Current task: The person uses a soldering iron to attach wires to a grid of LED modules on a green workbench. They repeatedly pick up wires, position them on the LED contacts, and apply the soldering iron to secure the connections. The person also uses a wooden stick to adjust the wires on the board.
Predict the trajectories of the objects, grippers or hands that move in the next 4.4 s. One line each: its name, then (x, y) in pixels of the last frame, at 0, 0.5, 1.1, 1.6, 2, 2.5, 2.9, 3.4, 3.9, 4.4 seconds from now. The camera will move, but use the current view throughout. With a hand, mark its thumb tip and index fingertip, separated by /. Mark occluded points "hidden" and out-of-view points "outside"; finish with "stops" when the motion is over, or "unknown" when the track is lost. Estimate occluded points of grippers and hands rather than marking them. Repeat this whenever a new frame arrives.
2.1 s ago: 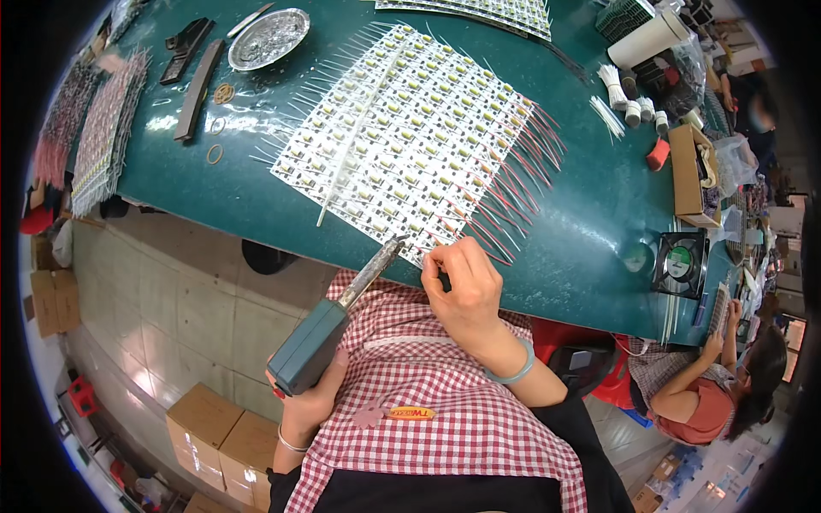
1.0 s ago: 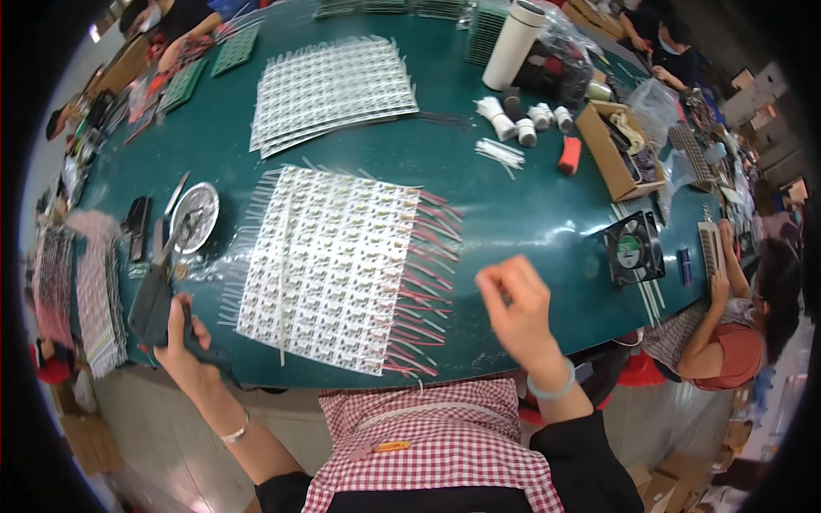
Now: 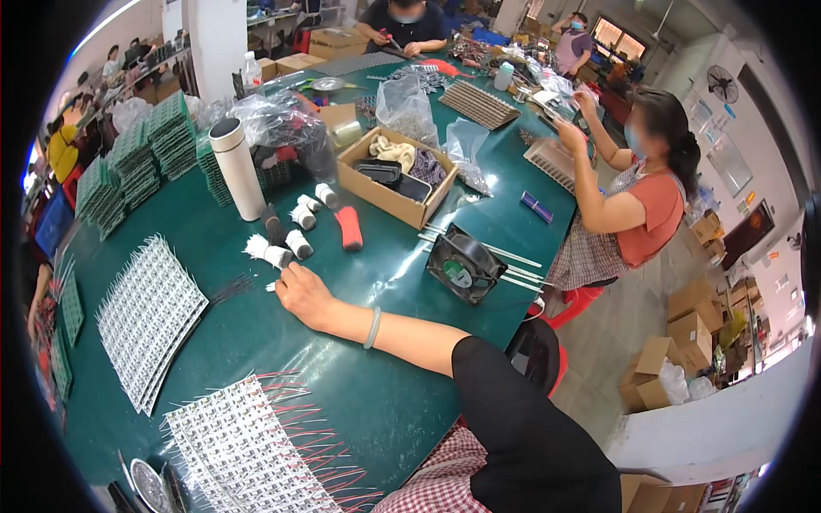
dark green soldering gun: outside outside outside outside outside outside outside (242, 467) (250, 453) (255, 450)
small bunch of short white wires: (273, 287) (276, 291) (278, 292) hidden hidden hidden (276, 339) (242, 383) stops
left hand: outside outside outside outside outside outside outside (266, 475)/(252, 472) (267, 462)/(260, 460) (272, 462)/(267, 464)
right hand: (286, 292)/(287, 291) (287, 284)/(282, 279) (317, 309)/(307, 305) (314, 318)/(309, 314) (321, 312)/(322, 307) (328, 312)/(323, 305) (297, 332)/(285, 331) (272, 385)/(255, 379) stops

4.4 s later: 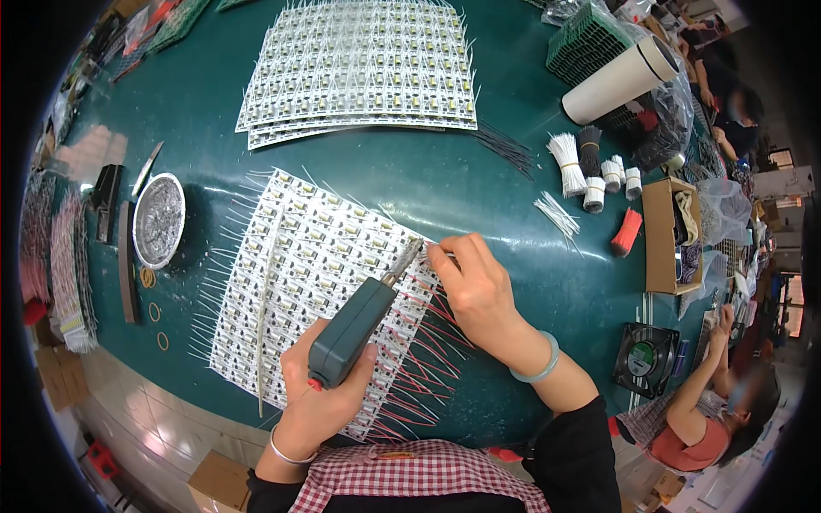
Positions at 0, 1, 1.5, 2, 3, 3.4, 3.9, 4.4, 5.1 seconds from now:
dark green soldering gun: (361, 317) (361, 318) (279, 339) (170, 329) (343, 340) (349, 339) (338, 343) (327, 353) (338, 357)
small bunch of short white wires: (430, 244) (428, 244) (429, 243) (433, 245) (422, 263) (422, 263) (422, 262) (414, 277) (413, 281)
left hand: (370, 348)/(359, 342) (370, 348)/(360, 337) (300, 360)/(269, 338) (218, 360)/(200, 322) (355, 366)/(347, 354) (356, 366)/(348, 359) (352, 374)/(342, 351) (346, 383)/(326, 359) (348, 384)/(340, 372)
right hand: (445, 272)/(438, 248) (448, 272)/(438, 247) (445, 272)/(438, 247) (447, 273)/(442, 250) (439, 288)/(430, 263) (438, 289)/(429, 264) (438, 289)/(430, 265) (433, 308)/(423, 282) (431, 308)/(422, 281)

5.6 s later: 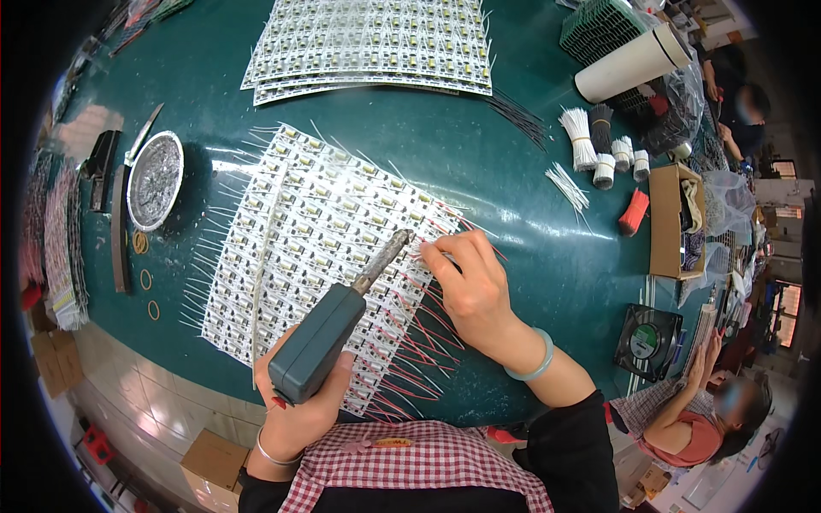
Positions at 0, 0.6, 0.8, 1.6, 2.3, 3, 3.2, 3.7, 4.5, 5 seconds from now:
dark green soldering gun: (328, 327) (311, 333) (324, 341) (336, 339) (313, 350) (323, 356) (326, 355) (318, 360) (309, 368) (319, 370)
small bunch of short white wires: (421, 244) (423, 265) (415, 259) (415, 260) (420, 272) (404, 277) (405, 276) (405, 276) (401, 292) (400, 292)
left hand: (346, 356)/(334, 334) (334, 365)/(319, 345) (338, 370)/(326, 351) (345, 368)/(337, 357) (333, 377)/(319, 352) (336, 384)/(326, 373) (338, 383)/(328, 372) (334, 385)/(322, 368) (328, 392)/(313, 371) (329, 395)/(321, 386)
right hand: (440, 272)/(432, 245) (447, 283)/(436, 263) (435, 280)/(425, 261) (434, 282)/(425, 261) (439, 290)/(431, 273) (424, 300)/(414, 278) (424, 299)/(412, 277) (424, 300)/(412, 275) (419, 319)/(410, 297) (418, 317)/(407, 295)

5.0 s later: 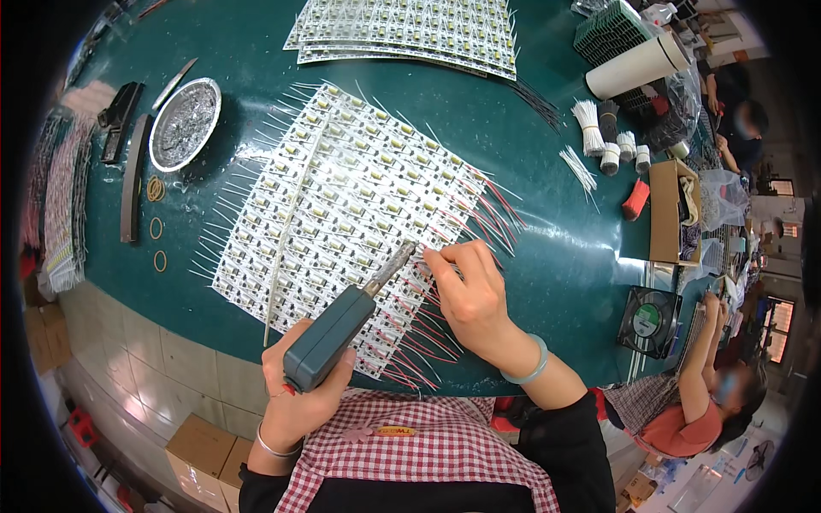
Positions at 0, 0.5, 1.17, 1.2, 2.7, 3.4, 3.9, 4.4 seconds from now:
dark green soldering gun: (339, 324) (335, 328) (325, 333) (325, 335) (322, 344) (330, 339) stops
small bunch of short white wires: (425, 250) (423, 250) (419, 265) (417, 266) (414, 266) stops
left hand: (347, 352)/(340, 342) (347, 353)/(339, 338) (340, 362)/(329, 339) (340, 362)/(329, 340) (338, 371)/(328, 351) (341, 364)/(331, 350) stops
right hand: (440, 277)/(433, 252) (440, 278)/(432, 251) (435, 287)/(429, 264) (432, 289)/(426, 266) (431, 291)/(423, 267) stops

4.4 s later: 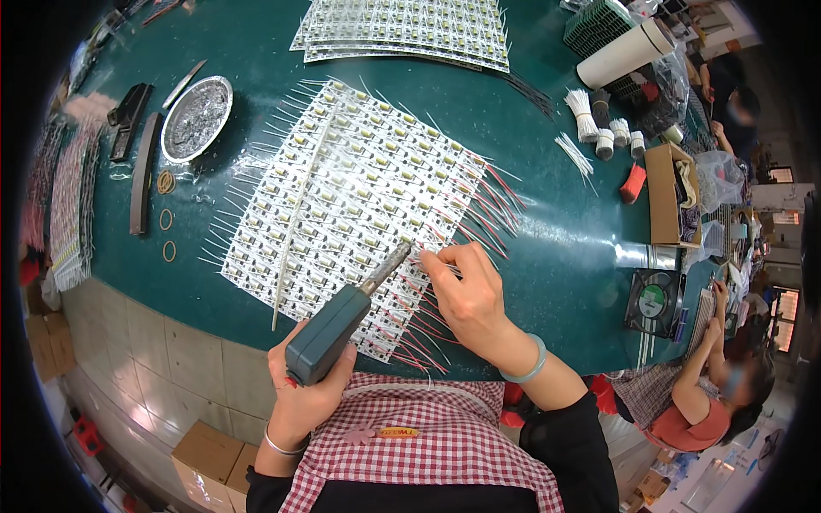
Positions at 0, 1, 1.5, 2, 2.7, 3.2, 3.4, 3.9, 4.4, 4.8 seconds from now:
dark green soldering gun: (337, 322) (113, 222) (156, 274) (152, 280) (155, 305) (170, 336) (208, 342) (299, 347) (328, 342) (332, 348)
small bunch of short white wires: (418, 254) (420, 258) (493, 262) (530, 254) (500, 253) (471, 252) (458, 251) (413, 267) stops
left hand: (349, 347)/(341, 328) (140, 236)/(131, 227) (191, 288)/(182, 273) (182, 290)/(176, 276) (191, 315)/(180, 301) (209, 349)/(193, 328) (249, 362)/(221, 329) (324, 378)/(306, 342) (343, 364)/(335, 352) (344, 363)/(337, 356)
right hand: (438, 276)/(428, 255) (436, 275)/(427, 252) (507, 275)/(506, 258) (542, 263)/(540, 254) (524, 258)/(529, 251) (527, 252)/(521, 241) (482, 263)/(472, 255) (426, 279)/(421, 270) stops

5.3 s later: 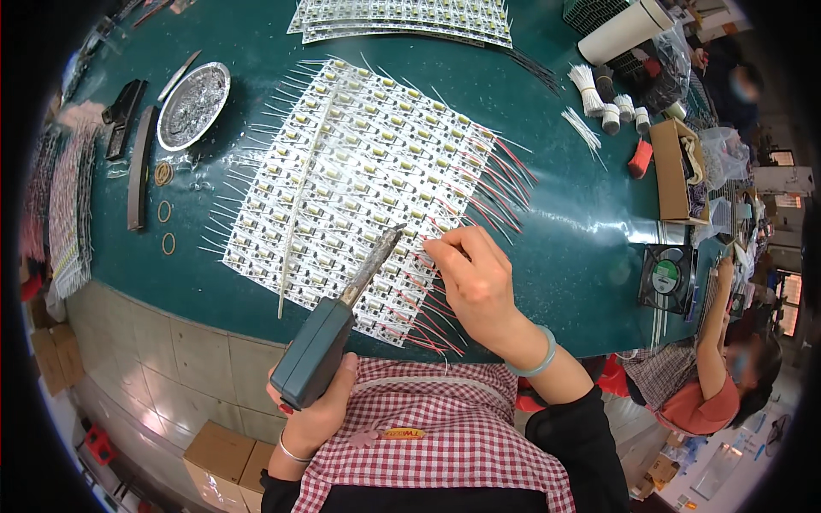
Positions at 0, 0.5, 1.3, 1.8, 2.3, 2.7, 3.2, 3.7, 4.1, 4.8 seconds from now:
dark green soldering gun: (319, 339) (309, 337) (331, 347) (334, 347) (339, 350) (327, 355) (304, 358) (316, 366) (328, 364) (317, 371)
small bunch of short white wires: (423, 242) (497, 273) (415, 258) (416, 258) (414, 257) (416, 258) (433, 280) (405, 276) stops
left hand: (346, 362)/(332, 332) (340, 360)/(322, 333) (346, 371)/(339, 355) (346, 371)/(342, 357) (349, 370)/(344, 361) (344, 377)/(335, 360) (336, 379)/(319, 359) (338, 383)/(327, 367) (343, 383)/(334, 371) (340, 389)/(326, 371)
right hand: (444, 260)/(434, 245) (517, 287)/(511, 272) (433, 276)/(424, 259) (434, 276)/(426, 259) (437, 277)/(424, 259) (437, 276)/(425, 258) (447, 294)/(442, 282) (419, 287)/(414, 278) stops

